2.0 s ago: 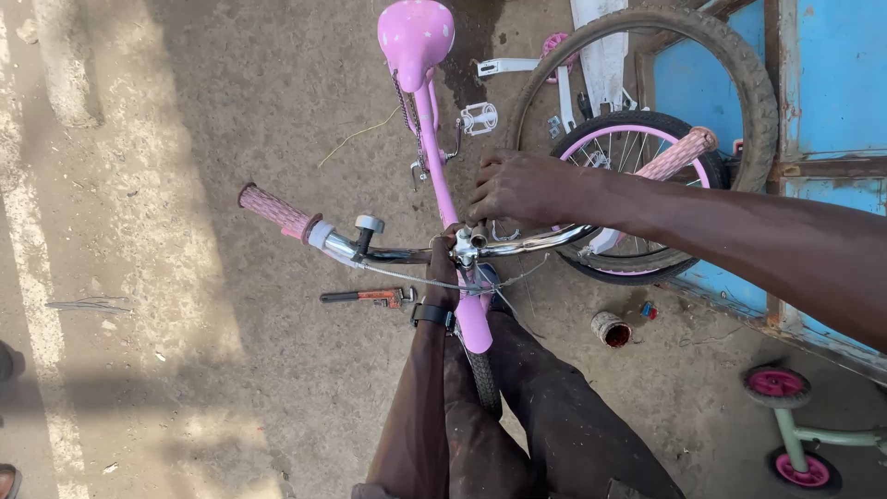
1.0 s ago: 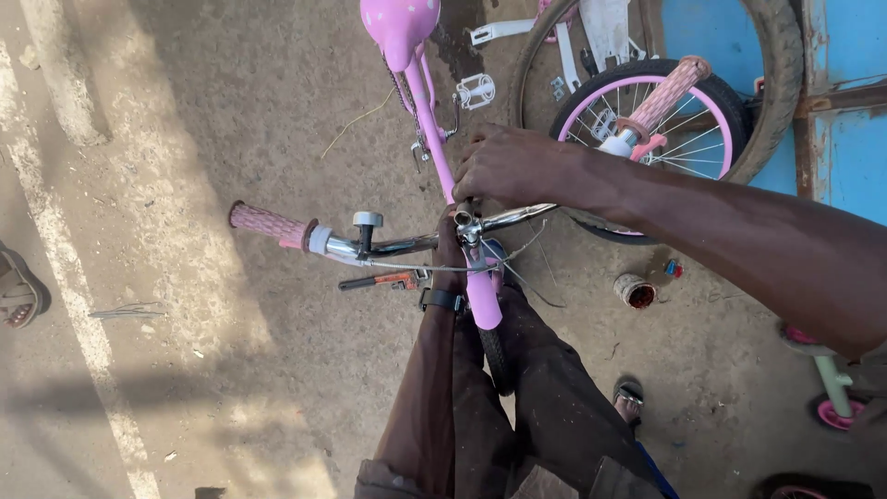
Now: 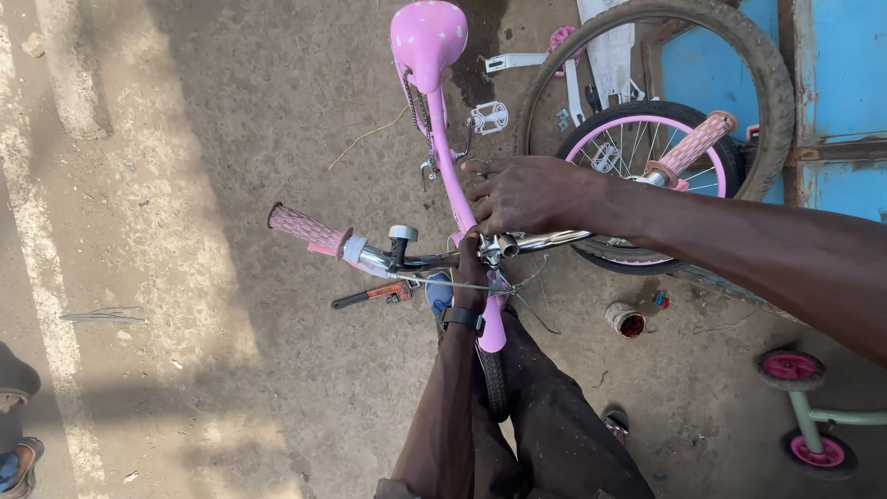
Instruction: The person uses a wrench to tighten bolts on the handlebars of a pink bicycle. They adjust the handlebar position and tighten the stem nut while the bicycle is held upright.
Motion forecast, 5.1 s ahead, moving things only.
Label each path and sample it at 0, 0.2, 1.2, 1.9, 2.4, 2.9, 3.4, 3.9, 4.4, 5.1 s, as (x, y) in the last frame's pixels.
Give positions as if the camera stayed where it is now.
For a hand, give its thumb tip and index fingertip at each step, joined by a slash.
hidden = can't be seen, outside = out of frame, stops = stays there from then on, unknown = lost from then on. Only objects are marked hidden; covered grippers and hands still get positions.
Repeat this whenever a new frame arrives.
three-way socket wrench: (504, 237) (483, 232) (488, 206) (506, 226) (494, 219) (485, 191) (493, 206) (499, 203) (482, 204) (488, 206)
left hand: (465, 236)/(475, 227) (467, 239)/(480, 237) (480, 236)/(494, 226) (479, 233)/(489, 227) (477, 234)/(488, 228) (484, 228)/(490, 213) stops
right hand: (480, 222)/(484, 232) (492, 224)/(502, 224) (498, 221)/(504, 220) (497, 215)/(493, 224) (498, 206)/(496, 218) (490, 219)/(510, 236) (520, 187)/(461, 202) (496, 186)/(493, 184) (485, 203)/(502, 209) (510, 200)/(468, 172)

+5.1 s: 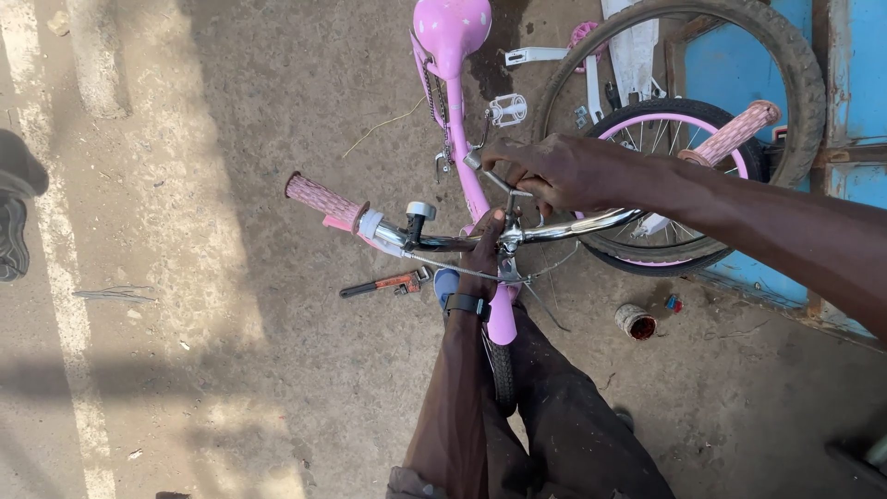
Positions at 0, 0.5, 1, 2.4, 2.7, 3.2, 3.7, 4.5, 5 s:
pink children's bicycle: (478, 205) (479, 202) (478, 205) (471, 197) (476, 209) (467, 214) (440, 208) (460, 203) (528, 196)
three-way socket wrench: (509, 190) (503, 201) (494, 182) (502, 186) (516, 202) (528, 181) (507, 187) (539, 185) (783, 136)
left hand: (498, 211)/(513, 206) (507, 204)/(514, 195) (491, 212)/(495, 205) (503, 218)/(514, 209) (503, 221)/(517, 209) (503, 246)/(512, 212) (508, 241)/(521, 212) (481, 249)/(480, 214) (311, 193)/(338, 171)
right hand: (532, 185)/(490, 155) (505, 186)/(507, 190) (491, 192)/(520, 206) (517, 198)/(519, 193) (532, 199)/(530, 203) (525, 212)/(526, 204) (518, 203)/(506, 212) (517, 170)/(495, 160) (790, 86)/(758, 130)

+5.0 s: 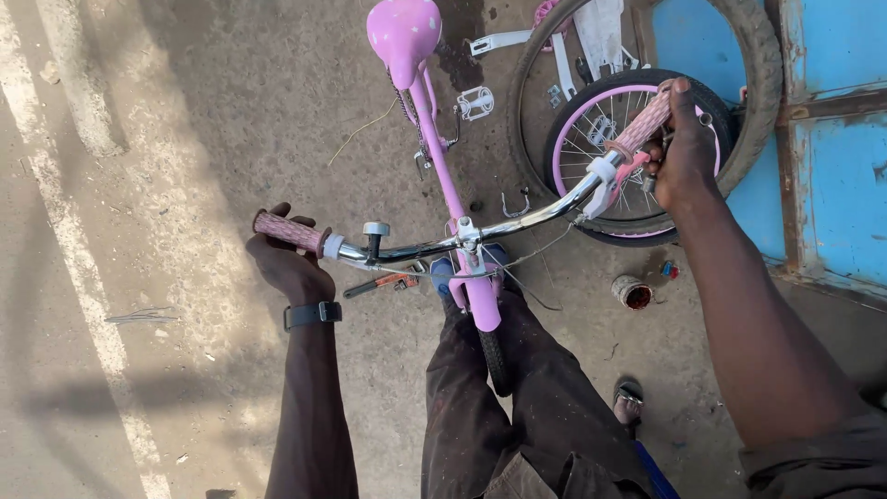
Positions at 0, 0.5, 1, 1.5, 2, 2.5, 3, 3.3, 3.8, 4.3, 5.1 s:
pink children's bicycle: (456, 211) (466, 207) (444, 216) (404, 228) (397, 215) (405, 208) (388, 214) (393, 214) (399, 215) (391, 207) (404, 215)
three-way socket wrench: (686, 128) (688, 114) (499, 236) (453, 201) (442, 204) (437, 219) (440, 193) (434, 194) (445, 197) (441, 217) (435, 222)
left hand: (265, 233)/(288, 209) (288, 218)/(307, 222) (465, 271)/(444, 238) (465, 272)/(450, 224) (470, 263)/(464, 230) (468, 259)/(461, 225) (459, 263)/(454, 228) (463, 266)/(462, 230) (468, 262)/(468, 228) (464, 259)/(455, 217) (464, 265)/(454, 226)
right hand: (683, 83)/(667, 122) (664, 82)/(683, 89) (481, 227)/(488, 219) (455, 223)/(453, 220) (457, 215)/(450, 218) (445, 225)/(455, 215) (447, 219)/(449, 219) (450, 216)/(442, 219) (454, 217)/(455, 216) (446, 222)/(460, 219) (438, 223)/(448, 225)

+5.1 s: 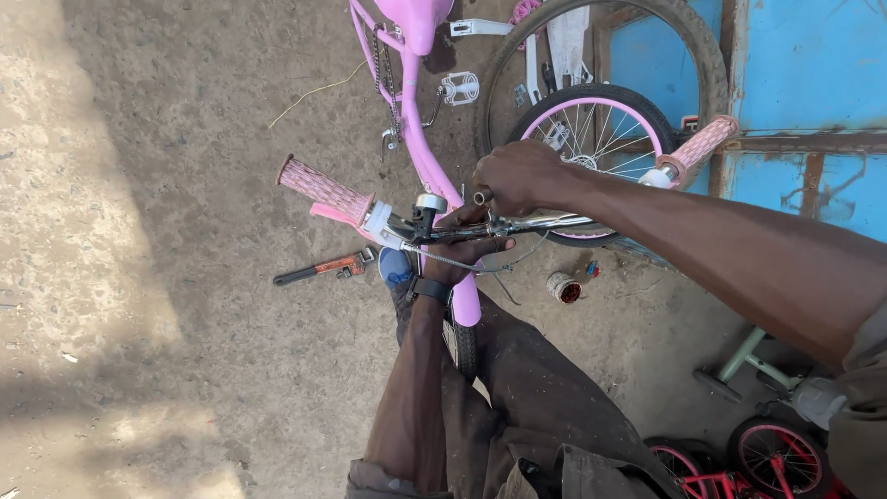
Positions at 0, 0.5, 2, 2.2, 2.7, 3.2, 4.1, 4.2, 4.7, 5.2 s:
pink children's bicycle: (439, 184) (453, 183) (496, 216) (501, 217) (501, 216) (493, 216) (518, 212) (520, 209) (533, 207) (521, 199)
three-way socket wrench: (486, 195) (500, 181) (519, 196) (521, 197) (524, 199) (516, 205) (580, 172) (580, 168) (582, 178) (580, 181)
left hand: (508, 246)/(493, 203) (533, 251)/(516, 201) (466, 193)/(472, 194) (497, 195)/(505, 197) (502, 183)/(509, 191) (495, 159)/(500, 166) (518, 160)/(521, 170) (525, 154)/(525, 160) (517, 144)/(515, 167) (513, 143)/(504, 171)
right hand: (492, 197)/(500, 201) (516, 193)/(521, 195) (513, 191)/(518, 195) (512, 192)/(529, 192) (519, 184)/(531, 188) (516, 181)/(519, 193) (549, 180)/(536, 193) (548, 175)/(540, 191) (530, 173)/(532, 207) (530, 162)/(536, 182)

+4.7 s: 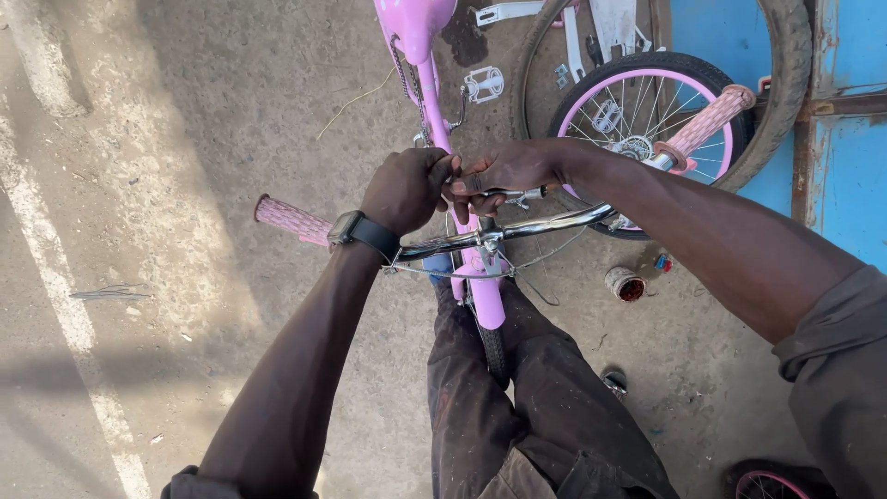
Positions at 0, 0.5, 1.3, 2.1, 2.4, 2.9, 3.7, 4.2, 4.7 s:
pink children's bicycle: (467, 225) (462, 216) (476, 213) (484, 206) (470, 204) (451, 218) (469, 229) (455, 224) (444, 224)
three-way socket wrench: (507, 194) (513, 196) (514, 215) (777, 113) (704, 105) (729, 135) (688, 134) (682, 149) (714, 131)
left hand: (452, 161)/(457, 183) (456, 159)/(452, 187) (515, 136)/(504, 156) (320, 206)/(312, 250) (280, 221)/(260, 196) (272, 198)/(259, 185) (299, 258)/(288, 251) (276, 228)/(264, 217) (266, 198)/(257, 186)
right hand: (446, 195)/(458, 227) (457, 180)/(466, 201) (506, 148)/(493, 170) (757, 76)/(753, 55) (677, 67)/(669, 109) (707, 92)/(692, 127) (673, 64)/(690, 63) (690, 90)/(691, 99) (697, 92)/(704, 133)

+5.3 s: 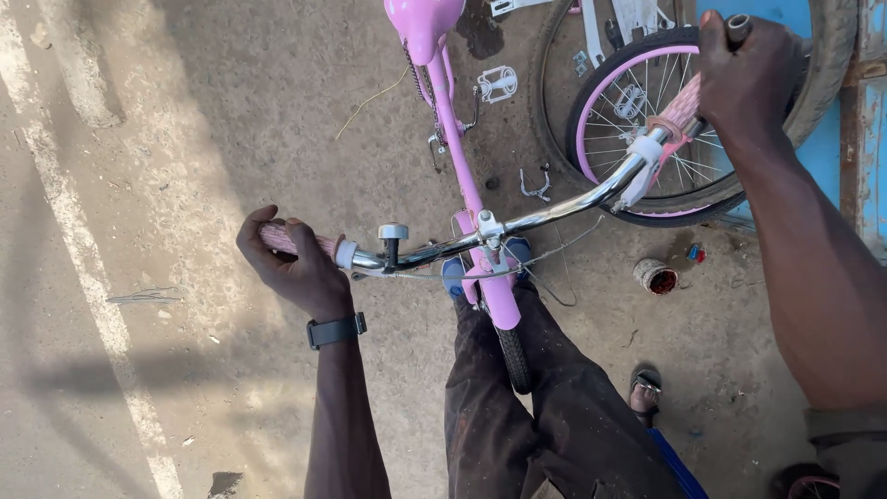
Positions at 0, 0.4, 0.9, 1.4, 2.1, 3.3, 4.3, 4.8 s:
pink children's bicycle: (473, 202) (476, 210) (469, 218) (483, 220) (497, 226) (521, 205) (544, 189) (612, 185)
three-way socket wrench: (728, 55) (710, 49) (818, 121) (543, 354) (652, 231) (668, 205) (686, 210) (690, 190)
left hand: (292, 228)/(275, 212) (302, 251)/(281, 234) (287, 238)/(259, 218) (401, 328)/(404, 310) (342, 288)/(334, 251) (404, 303)/(352, 278) (600, 210)/(582, 189) (680, 134)/(653, 193)
right hand: (704, 15)/(725, 68) (690, 15)/(709, 46) (853, 54)/(804, 83) (551, 352)/(539, 342) (667, 179)/(640, 180) (662, 156)/(639, 157) (697, 134)/(682, 174) (717, 125)/(687, 161)

